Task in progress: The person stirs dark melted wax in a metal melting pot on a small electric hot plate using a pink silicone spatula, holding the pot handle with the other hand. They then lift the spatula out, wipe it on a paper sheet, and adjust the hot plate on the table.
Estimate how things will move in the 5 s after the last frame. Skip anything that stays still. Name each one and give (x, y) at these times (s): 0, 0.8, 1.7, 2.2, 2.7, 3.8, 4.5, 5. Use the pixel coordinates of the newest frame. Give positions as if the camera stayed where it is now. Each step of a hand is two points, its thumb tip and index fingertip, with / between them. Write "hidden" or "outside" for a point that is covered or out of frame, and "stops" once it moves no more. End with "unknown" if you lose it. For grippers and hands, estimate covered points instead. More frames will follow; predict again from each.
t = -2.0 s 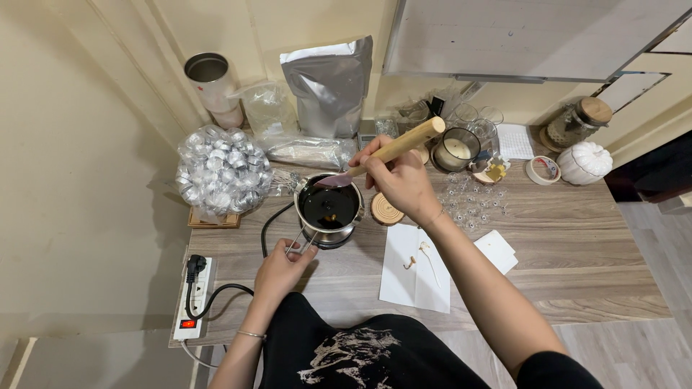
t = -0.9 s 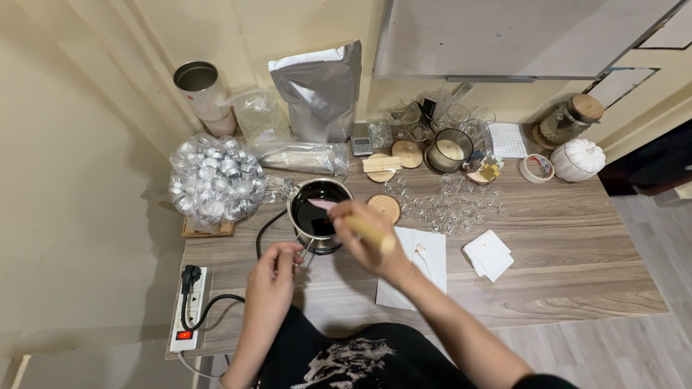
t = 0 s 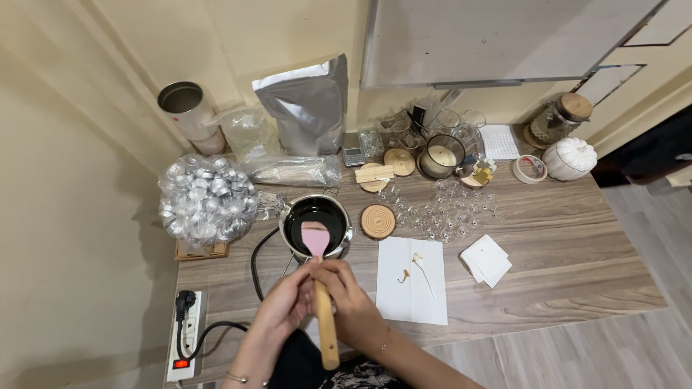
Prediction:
pink silicone spatula with wooden handle: (320, 281) (297, 278) (295, 274) (296, 272) (297, 278) (298, 274) stops
folded white tissue: (486, 260) (486, 260) (486, 260) (486, 260) (494, 256) (398, 271) (440, 262) (444, 273)
white paper sheet: (411, 280) (411, 280) (411, 280) (411, 280) (411, 280) (422, 272) (432, 283) (431, 281)
left hand: (310, 262)/(321, 275) (297, 264)/(314, 274) stops
right hand: (319, 298)/(318, 271) (366, 267)/(366, 263) (444, 288)/(454, 284) (492, 261)/(521, 273) (503, 263)/(509, 271) (409, 271)/(409, 267) (453, 262)/(447, 261) (452, 256)/(456, 258)

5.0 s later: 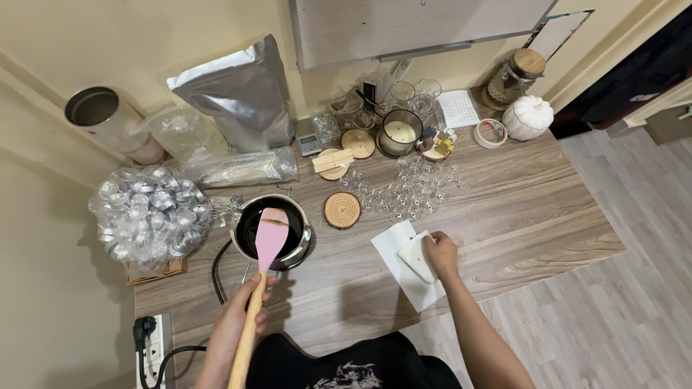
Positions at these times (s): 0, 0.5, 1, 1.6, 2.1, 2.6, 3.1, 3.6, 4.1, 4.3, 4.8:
folded white tissue: (418, 257) (419, 257) (435, 255) (400, 272) (434, 254) (422, 258) (380, 277) (382, 282) stops
white paper sheet: (408, 266) (405, 262) (436, 259) (424, 257) stops
small white plastic spoon: (443, 242) (443, 242) (443, 242) (443, 242) (443, 242) (443, 242) (443, 242) (443, 242) (447, 245) (452, 243) (425, 251)
right hand: (426, 237)/(431, 237) (422, 237)/(426, 238) (450, 237)/(448, 241) (416, 261)/(412, 261) (452, 250)/(449, 248) (440, 250)/(438, 248) (398, 264)/(402, 263) (425, 259)/(431, 260) (446, 259)/(452, 260) (453, 256)/(457, 258) (442, 245)/(444, 247)

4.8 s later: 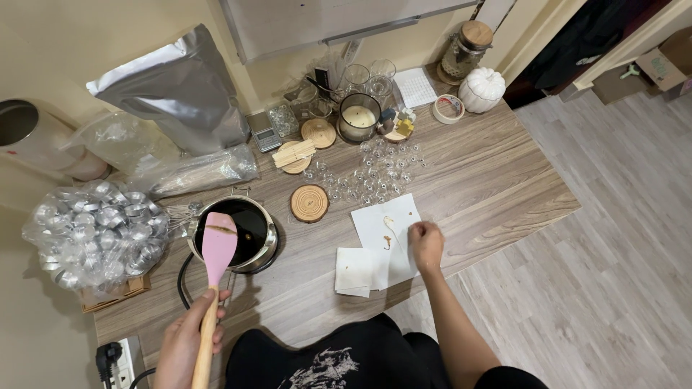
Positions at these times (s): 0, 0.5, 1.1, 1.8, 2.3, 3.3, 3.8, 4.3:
pink silicone spatula with wooden handle: (212, 297) (209, 304) (216, 308) (202, 325) (200, 327) (220, 308) stops
left hand: (209, 293)/(230, 296) (205, 299)/(228, 302) (212, 295)/(234, 297) (197, 312)/(222, 312) (194, 315)/(222, 314) (217, 298)/(239, 300) stops
right hand: (411, 228)/(414, 230) (411, 218)/(413, 214) (281, 202)/(285, 197) (241, 235)/(241, 227) (274, 224)/(278, 229) (360, 239)/(355, 246) (407, 256)/(415, 252) (400, 258)/(409, 256)

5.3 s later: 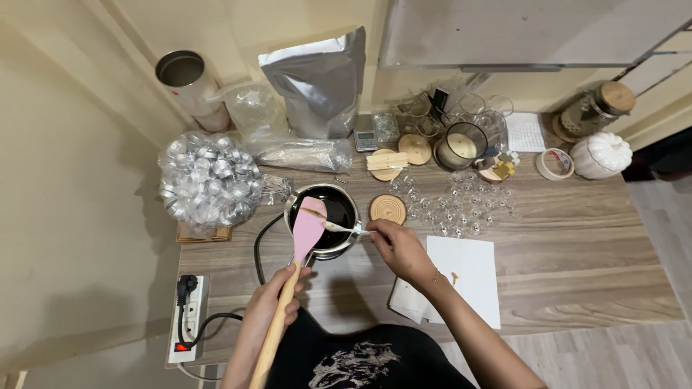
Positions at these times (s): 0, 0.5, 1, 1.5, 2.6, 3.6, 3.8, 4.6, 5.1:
small white plastic spoon: (348, 229) (353, 213) (349, 210) (346, 210) (335, 217) (346, 221) (350, 211) (342, 219) (345, 209)
left hand: (290, 267)/(311, 273) (290, 269)/(311, 277) (290, 272)/(310, 280) (293, 272)/(312, 280) (296, 274)/(312, 282) (310, 281)/(302, 275) (308, 283)/(299, 275) (307, 284)/(299, 282) (305, 287)/(298, 283)
right hand: (372, 235)/(369, 227) (377, 219)/(373, 211) (374, 218)/(368, 209) (372, 218)/(366, 208) (363, 222)/(356, 213) (377, 226)/(373, 219) (377, 222)/(373, 214) (370, 225)/(364, 217) (372, 220)/(366, 212)

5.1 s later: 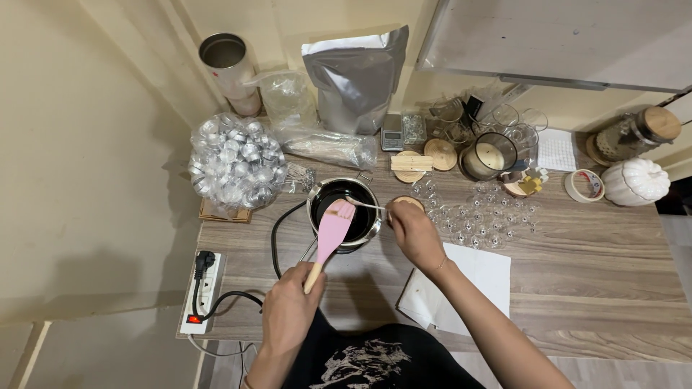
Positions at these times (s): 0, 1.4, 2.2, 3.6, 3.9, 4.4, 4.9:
small white plastic spoon: (368, 205) (362, 206) (368, 217) (356, 215) (351, 220) (363, 216) (376, 204)
left hand: (320, 276)/(314, 272) (324, 278)/(317, 273) (323, 277)/(316, 273) (322, 274)/(313, 270) (322, 275)/(313, 270) (322, 267)/(312, 253) (312, 265)/(308, 263)
right hand: (392, 219)/(387, 211) (382, 220)/(377, 216) (389, 229)/(383, 221) (379, 229)/(374, 221) (376, 228)/(370, 220) (382, 230)/(377, 220) (392, 219)/(390, 211)

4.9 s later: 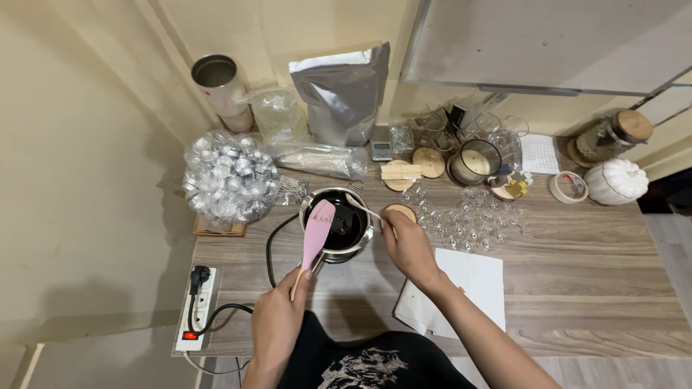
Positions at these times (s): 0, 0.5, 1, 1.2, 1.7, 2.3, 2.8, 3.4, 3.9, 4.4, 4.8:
pink silicone spatula with wooden handle: (303, 271) (294, 271) (295, 274) (299, 274) (302, 277) (315, 272) (335, 261) (321, 274) (346, 250) (491, 318) (471, 310)
folded white tissue: (413, 309) (413, 309) (413, 309) (413, 309) (413, 309) (413, 309) (413, 309) (413, 309) (413, 309) (413, 309) (431, 254)
small white plastic spoon: (367, 210) (366, 219) (366, 224) (366, 225) (364, 221) (383, 212) (480, 269) (489, 281) stops
left hand: (307, 273)/(303, 271) (293, 271)/(295, 274) (296, 275)/(296, 282) (304, 275)/(298, 280) (307, 278)/(305, 285) (317, 278)/(323, 272) (336, 261)/(343, 267) (321, 270)/(333, 275) (342, 255)/(356, 252) (419, 300)/(402, 284) (428, 264)/(427, 254)
right hand: (384, 225)/(382, 217) (388, 233)/(386, 226) (389, 232)/(384, 224) (385, 234)/(380, 223) (378, 233)/(376, 222) (406, 231)/(403, 226) (489, 293)/(490, 284) (464, 295)/(471, 281) (350, 295)/(343, 286) (489, 337)/(489, 329) (475, 324)/(474, 313)

